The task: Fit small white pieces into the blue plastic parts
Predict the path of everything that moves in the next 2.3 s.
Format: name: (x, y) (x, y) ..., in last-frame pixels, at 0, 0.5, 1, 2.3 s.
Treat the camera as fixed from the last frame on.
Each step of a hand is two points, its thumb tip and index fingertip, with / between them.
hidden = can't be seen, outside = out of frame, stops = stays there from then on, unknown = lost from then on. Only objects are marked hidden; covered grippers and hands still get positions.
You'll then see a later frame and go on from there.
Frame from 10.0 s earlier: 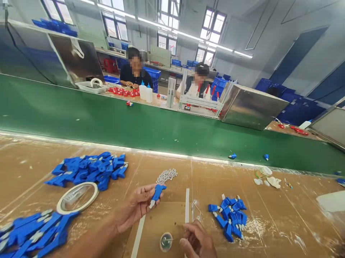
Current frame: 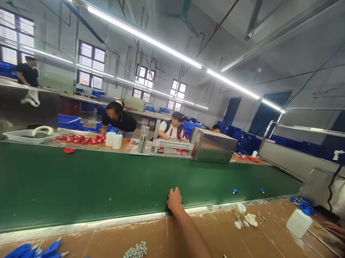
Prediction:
right hand: (167, 197)/(170, 191) outside/(192, 256) outside outside

